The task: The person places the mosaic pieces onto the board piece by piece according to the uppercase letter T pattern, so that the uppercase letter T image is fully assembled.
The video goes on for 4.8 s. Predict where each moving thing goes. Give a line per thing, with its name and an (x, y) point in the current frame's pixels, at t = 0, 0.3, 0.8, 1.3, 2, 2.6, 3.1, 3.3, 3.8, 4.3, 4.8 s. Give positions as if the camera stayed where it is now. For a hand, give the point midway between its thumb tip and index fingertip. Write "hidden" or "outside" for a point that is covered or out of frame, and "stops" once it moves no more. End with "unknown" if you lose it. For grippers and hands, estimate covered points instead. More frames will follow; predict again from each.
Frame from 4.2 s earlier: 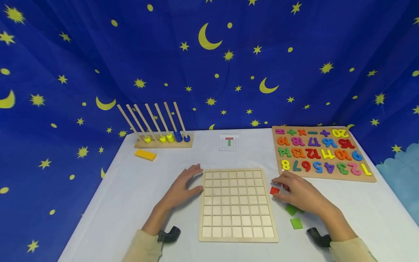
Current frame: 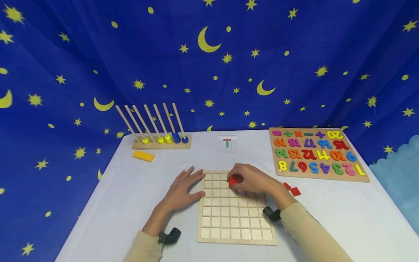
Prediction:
red square tile: (233, 181) (229, 181) (225, 182) stops
right hand: (228, 185) (224, 183) (220, 185) (220, 185) (224, 185) (240, 183) (263, 184) (271, 184) (282, 188) stops

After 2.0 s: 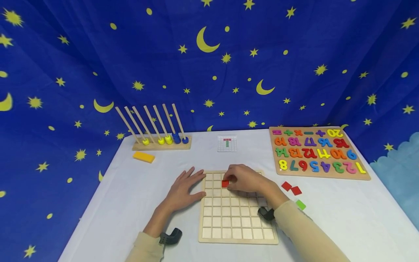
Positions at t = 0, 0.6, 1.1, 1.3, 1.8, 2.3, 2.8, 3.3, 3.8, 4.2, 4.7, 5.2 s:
red square tile: (286, 186) (286, 186) (286, 186) (286, 186) (286, 186) (287, 184) (287, 186) (278, 182) (265, 180) (258, 179) (251, 180) (244, 181)
right hand: (224, 185) (241, 182) (264, 184) (272, 183) (283, 187) (284, 187) (284, 187) (275, 184) (263, 182) (255, 181) (248, 182) (241, 182)

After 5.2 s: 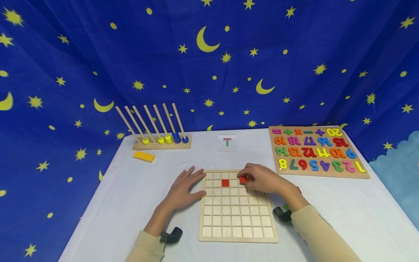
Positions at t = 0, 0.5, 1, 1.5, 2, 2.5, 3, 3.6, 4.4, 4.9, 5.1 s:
red square tile: (244, 180) (236, 181) stops
right hand: (241, 181) (233, 183) (231, 184) (238, 186) (249, 187) (265, 188) (282, 188) (290, 190) (293, 184) stops

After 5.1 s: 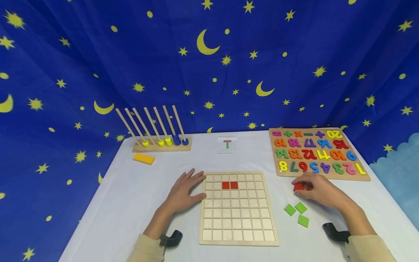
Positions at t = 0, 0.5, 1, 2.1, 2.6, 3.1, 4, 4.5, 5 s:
red square tile: (299, 187) (292, 186) (277, 184) (259, 183) (250, 182) (244, 183) stops
right hand: (291, 188) (285, 188) (272, 186) (252, 186) (244, 185) (239, 186) (246, 185) (266, 190) (286, 200)

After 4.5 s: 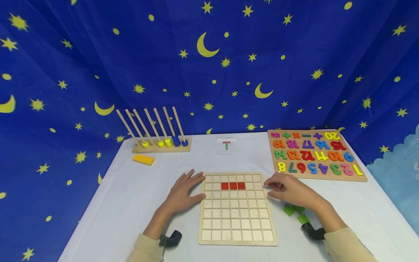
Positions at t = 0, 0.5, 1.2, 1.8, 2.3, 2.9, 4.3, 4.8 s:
green square tile: (299, 209) (298, 205) (297, 201) (295, 198) (296, 195) (293, 194) (263, 191) (250, 191)
right hand: (265, 191) (284, 200) (291, 202) (293, 198) (291, 197) (289, 196) (258, 193) (245, 193)

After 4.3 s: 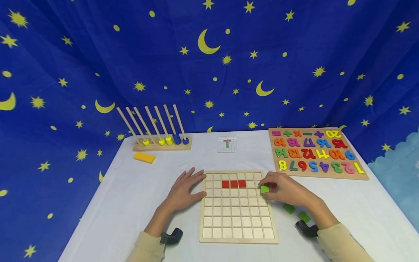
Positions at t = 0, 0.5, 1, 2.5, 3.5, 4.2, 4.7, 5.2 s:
green square tile: (264, 189) (252, 189) (242, 188) (235, 192) stops
green square tile: (289, 208) (289, 208) (289, 208) (289, 208) (289, 208) (289, 208) (290, 202) (290, 199)
right hand: (259, 191) (246, 191) (237, 191) (239, 192) (268, 198) (283, 209) (284, 204) (283, 201)

